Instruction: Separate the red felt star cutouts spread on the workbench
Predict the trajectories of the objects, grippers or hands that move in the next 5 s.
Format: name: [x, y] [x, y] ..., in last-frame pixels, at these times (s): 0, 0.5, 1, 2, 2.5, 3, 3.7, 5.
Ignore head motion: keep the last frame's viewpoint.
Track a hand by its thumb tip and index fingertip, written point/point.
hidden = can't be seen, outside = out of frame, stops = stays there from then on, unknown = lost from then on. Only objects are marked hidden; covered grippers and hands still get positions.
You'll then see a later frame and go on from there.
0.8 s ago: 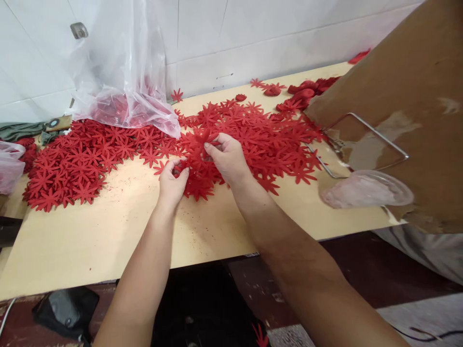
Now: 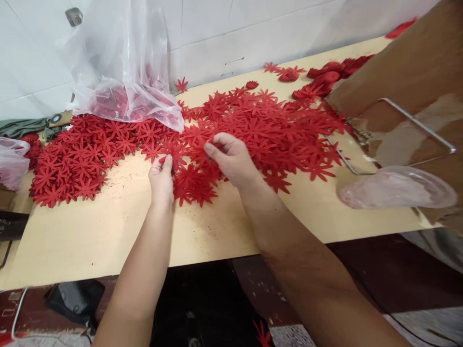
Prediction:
stack of red felt stars: [198, 145] [188, 157] [202, 149] [194, 158] [197, 149] [190, 156] [194, 159] [202, 160]
left hand: [172, 153]/[171, 157] [188, 157]/[184, 164] [190, 155]/[188, 152] [187, 156]/[185, 161] [199, 157]/[194, 158] [200, 160]/[195, 153] [193, 158]/[187, 159] [201, 159]/[196, 168]
right hand: [204, 144]/[207, 150] [181, 160]/[184, 157] [207, 140]/[213, 146] [206, 143]/[209, 130] [199, 145]/[212, 161] [193, 152]/[200, 162] [228, 130]/[232, 122] [229, 129]/[235, 118]

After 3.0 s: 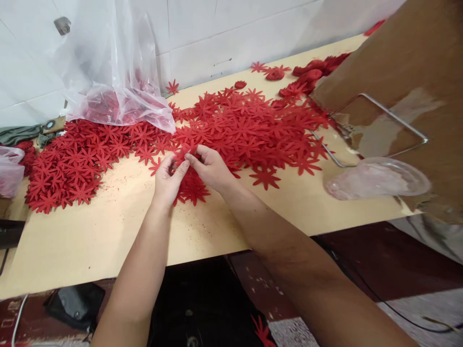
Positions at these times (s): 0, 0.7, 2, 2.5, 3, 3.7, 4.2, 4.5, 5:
stack of red felt stars: [181, 157] [185, 160] [193, 161] hidden hidden hidden hidden hidden hidden
stack of red felt stars: hidden [229, 131] [229, 126] [195, 148] [197, 150] [178, 162] [188, 154] [182, 157] [183, 160]
red felt star cutout: hidden hidden hidden hidden hidden [168, 159] [147, 154] stops
left hand: [190, 161]/[186, 154] [184, 159]/[179, 160] [192, 160]/[188, 168] [194, 160]/[192, 169] [185, 161]/[180, 151] [168, 154]/[168, 159] [152, 157]/[151, 160] [169, 154]/[169, 157] [179, 159]/[174, 159]
right hand: [182, 154]/[191, 162] [216, 131]/[221, 123] [217, 129]/[223, 119] [189, 153]/[196, 157] [202, 138]/[216, 154] [178, 172]/[180, 170] [186, 159]/[189, 156] [183, 161]/[192, 158] [182, 159]/[192, 164]

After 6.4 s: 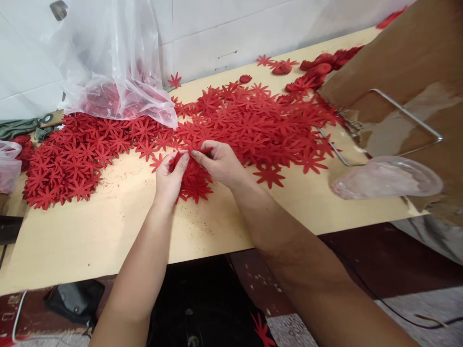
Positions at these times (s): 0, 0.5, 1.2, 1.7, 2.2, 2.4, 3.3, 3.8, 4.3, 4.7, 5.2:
stack of red felt stars: [185, 152] [184, 159] [185, 155] [186, 153] [182, 159] [181, 159] [182, 163] [181, 161] [183, 160] [182, 161] [195, 153]
left hand: [187, 154]/[186, 152] [180, 151]/[176, 157] [186, 156]/[183, 158] [190, 153]/[187, 156] [181, 153]/[173, 157] [182, 155]/[177, 153] [179, 153]/[177, 161] [191, 157]/[183, 161] [186, 154]/[180, 165] [156, 148]/[153, 158] [176, 151]/[170, 148]
right hand: [185, 152]/[201, 160] [185, 158]/[187, 159] [190, 149]/[191, 146] [190, 146]/[208, 161] [182, 161]/[193, 167] [181, 159]/[199, 166] [179, 169]/[188, 171] [179, 172]/[188, 171] [178, 171]/[188, 172] [184, 164]/[188, 164] [199, 156]/[205, 154]

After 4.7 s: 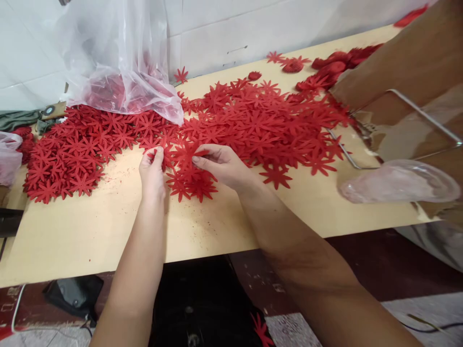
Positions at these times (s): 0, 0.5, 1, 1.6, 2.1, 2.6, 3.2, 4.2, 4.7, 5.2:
stack of red felt stars: [188, 157] [202, 149] [192, 150] [195, 149] [195, 149] hidden hidden hidden hidden hidden
left hand: [161, 143]/[157, 154] [182, 147]/[175, 144] [187, 149]/[187, 150] [191, 150]/[187, 149] [190, 150]/[188, 148] [174, 152]/[176, 139] [188, 150]/[187, 139] [182, 150]/[178, 140] [167, 149]/[170, 142] [194, 155]/[195, 148]
right hand: [190, 161]/[194, 161] [206, 152]/[212, 151] [194, 155]/[198, 151] [198, 145]/[204, 152] [198, 145]/[207, 151] [218, 135]/[226, 109] [184, 156]/[187, 159] [197, 155]/[195, 140] [198, 153]/[199, 155] [199, 144]/[204, 157]

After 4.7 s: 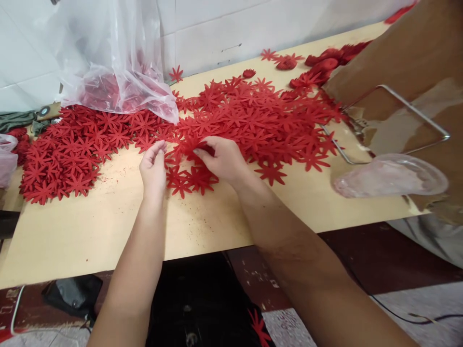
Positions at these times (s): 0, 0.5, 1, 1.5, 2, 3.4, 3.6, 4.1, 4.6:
stack of red felt stars: [190, 147] [188, 150] [205, 142] [206, 137] [185, 151] [207, 133] [198, 137] [196, 133] [185, 154]
left hand: [162, 148]/[165, 141] [189, 154]/[189, 146] [161, 144]/[165, 152] [181, 148]/[177, 148] [188, 148]/[183, 162] [178, 148]/[177, 153] [183, 148]/[178, 143] [181, 150]/[178, 158] [164, 152]/[162, 144]
right hand: [193, 152]/[194, 154] [193, 143]/[199, 155] [206, 132]/[215, 140] [213, 128]/[221, 131] [180, 158]/[184, 153] [215, 123]/[220, 142] [207, 128]/[211, 143] [200, 134]/[202, 144] [189, 160]/[188, 156]

